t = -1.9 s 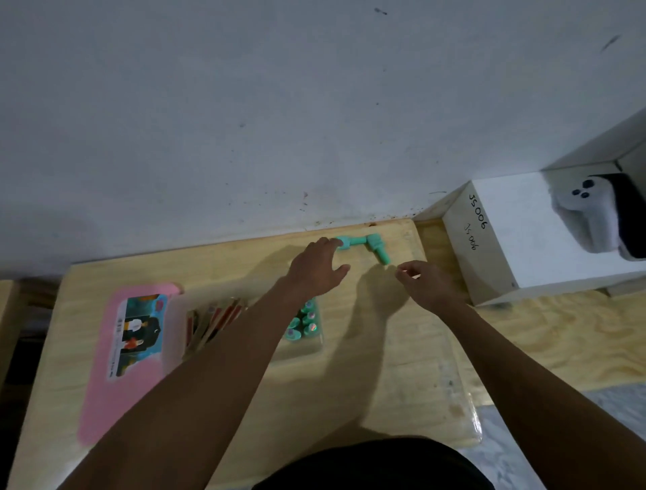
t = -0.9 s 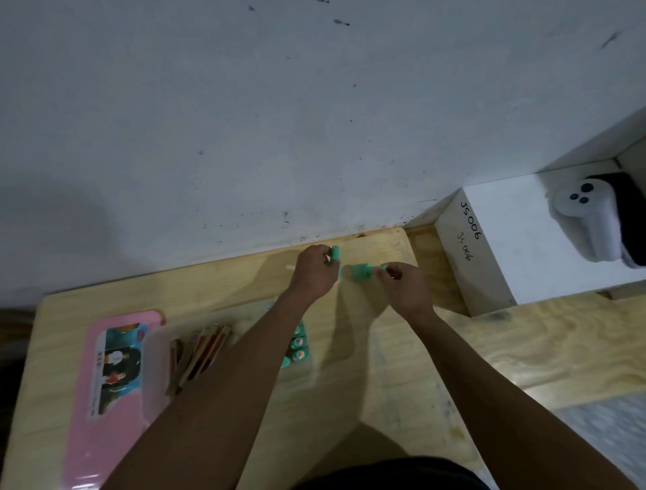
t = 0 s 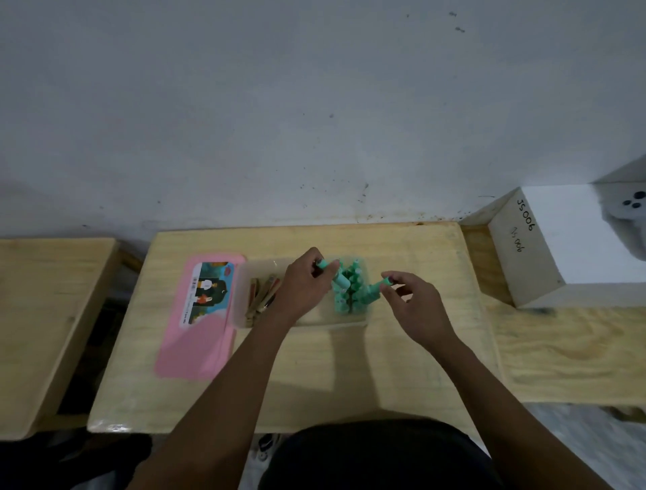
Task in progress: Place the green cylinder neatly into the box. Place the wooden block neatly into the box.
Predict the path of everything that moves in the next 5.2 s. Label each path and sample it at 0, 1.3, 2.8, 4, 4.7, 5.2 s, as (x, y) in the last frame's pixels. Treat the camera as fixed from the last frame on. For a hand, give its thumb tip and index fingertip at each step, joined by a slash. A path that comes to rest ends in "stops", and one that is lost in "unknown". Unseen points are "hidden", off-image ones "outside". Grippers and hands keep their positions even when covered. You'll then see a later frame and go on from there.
green cylinder bottle: (334, 275) (341, 311) (342, 311) hidden (340, 318) (340, 318)
green cylinder bottle: (373, 291) (357, 311) (358, 315) hidden (359, 313) (359, 313)
left hand: (337, 262)/(320, 273) (346, 307)/(327, 313) (355, 306)/(332, 322) (242, 293)/(229, 286) (236, 292)/(241, 299) (237, 292)/(240, 293)
right hand: (382, 284)/(382, 273) (363, 306)/(365, 301) (364, 309)/(364, 304) (320, 290)/(316, 285) (256, 300)/(257, 299) (258, 298)/(270, 300)

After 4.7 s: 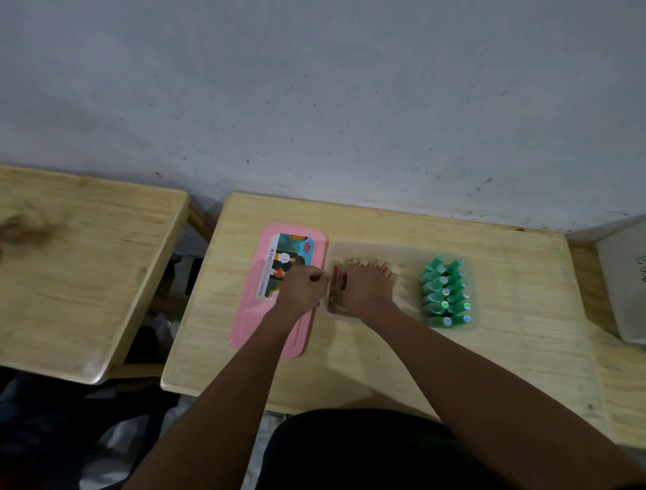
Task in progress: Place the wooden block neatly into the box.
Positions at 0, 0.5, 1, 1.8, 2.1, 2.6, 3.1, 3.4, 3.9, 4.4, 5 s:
wooden block with red and black stripe: hidden hidden (361, 280) (343, 280) (337, 287) (334, 285) (334, 284) (334, 284) (334, 284) (334, 284) hidden
wooden block with red and black stripe: hidden hidden hidden hidden hidden hidden (351, 277) (348, 277) (343, 281) (341, 288) (341, 288)
right hand: (345, 285)/(344, 284) (347, 283)/(357, 286) (368, 280)/(358, 284) (346, 281)/(343, 296) (337, 287)/(342, 302) (335, 284)/(339, 300) (353, 286)/(353, 287) (357, 282)/(354, 283) (353, 286)/(353, 290) (370, 284)/(366, 286) (360, 282)/(361, 287)

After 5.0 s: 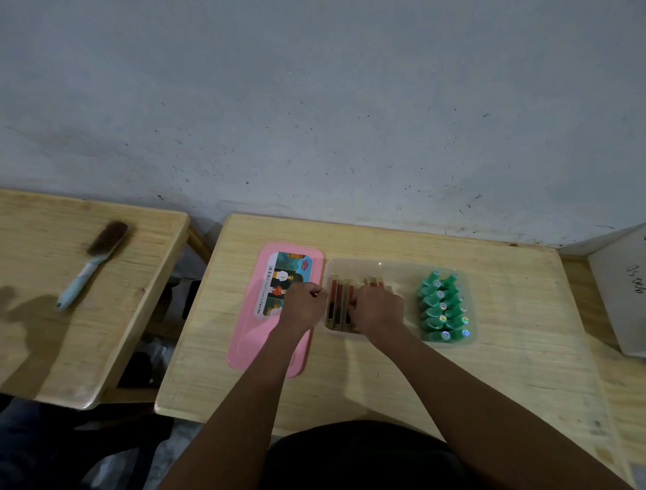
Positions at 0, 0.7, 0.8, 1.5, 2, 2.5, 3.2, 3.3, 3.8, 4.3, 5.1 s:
wooden block with red and black stripe: hidden hidden hidden hidden (369, 303) (350, 303) (347, 302) (347, 302) (347, 302) (347, 302) hidden
wooden block with red and black stripe: hidden hidden hidden hidden hidden hidden hidden hidden (389, 300) (369, 288) (347, 299)
right hand: (357, 297)/(358, 302) (355, 298)/(357, 301) (352, 299)/(357, 302) (341, 305)/(341, 317) (371, 302)/(378, 305) (358, 303)/(353, 303) (357, 295)/(350, 299) (364, 290)/(360, 288) (386, 305)/(393, 288) (366, 300)/(367, 305) (347, 295)/(344, 306)

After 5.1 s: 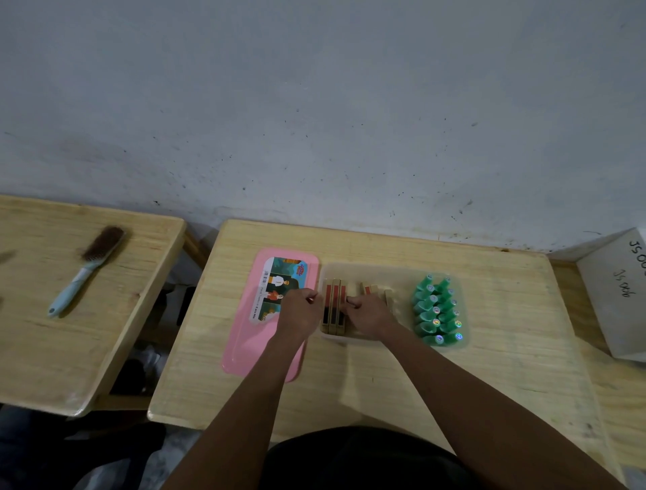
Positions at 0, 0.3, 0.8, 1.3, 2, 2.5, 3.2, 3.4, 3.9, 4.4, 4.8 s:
wooden block with red and black stripe: hidden (367, 300) (365, 303) (354, 307) stops
right hand: (342, 301)/(339, 312) (368, 297)/(372, 299) (368, 301)/(367, 292) (354, 307)/(353, 309) (354, 301)/(355, 299) (359, 300)/(363, 296) (363, 295)/(375, 311) (382, 284)/(375, 302) (373, 283)/(366, 294) (376, 284)/(367, 294) (358, 286)/(357, 299)

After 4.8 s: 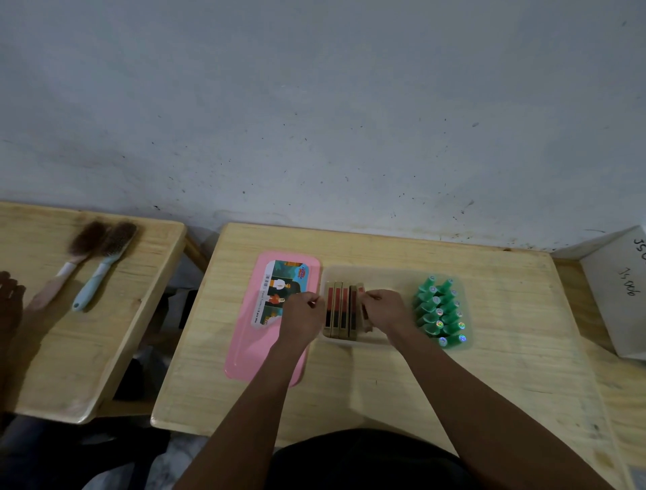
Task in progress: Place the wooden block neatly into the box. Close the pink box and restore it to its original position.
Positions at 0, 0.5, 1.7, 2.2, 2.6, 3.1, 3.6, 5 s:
pink lid with picture sticker: (273, 316) (273, 316) (273, 316) (273, 316) (273, 316) (273, 316) (277, 318) (265, 268)
wooden block with red and black stripe: hidden (407, 323) (373, 311) (361, 313) (361, 311) (360, 314) hidden hidden
left hand: (320, 296)/(322, 305) (320, 297)/(324, 304) (319, 296)/(323, 305) (320, 296)/(324, 306) (319, 298)/(324, 308) (320, 296)/(323, 300) (267, 331)/(229, 330) (225, 261)/(223, 262)
right hand: (360, 288)/(358, 301) (352, 297)/(351, 303) (362, 302)/(367, 303) (364, 308)/(363, 316) (361, 309)/(357, 313) (363, 295)/(361, 291) (320, 327)/(322, 313) (319, 328)/(323, 335)

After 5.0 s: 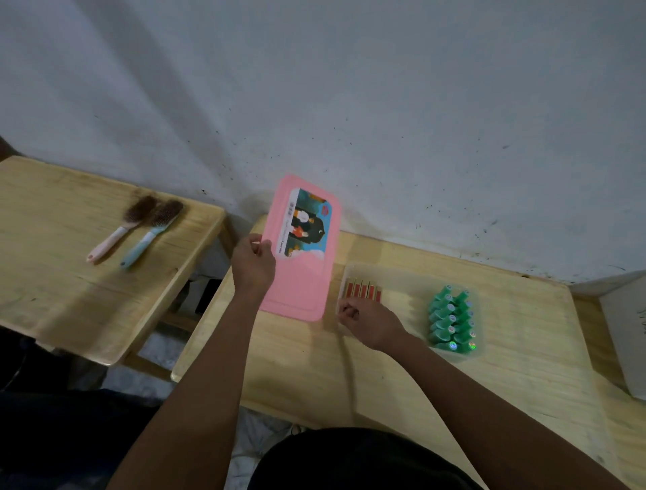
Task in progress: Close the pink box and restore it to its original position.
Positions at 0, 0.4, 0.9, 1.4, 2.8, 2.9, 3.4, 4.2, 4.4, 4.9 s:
pink lid with picture sticker: (300, 249) (355, 257) (405, 289) (413, 268) (411, 306) stops
left hand: (265, 238)/(263, 240) (316, 243)/(315, 243) (353, 252)/(353, 248) (362, 262)/(358, 253) (357, 280)/(348, 281) (356, 280)/(347, 280) (367, 284)/(363, 260) (380, 290)/(372, 265) (360, 275)/(346, 258) (350, 280)/(355, 289)
right hand: (338, 314)/(340, 322) (392, 259)/(391, 252) (438, 261)/(426, 246) (474, 286)/(478, 282) (479, 298)/(483, 302) (475, 299)/(479, 304) (455, 298)/(459, 281) (435, 298)/(455, 285) (458, 299)/(477, 287) (463, 307)/(459, 315)

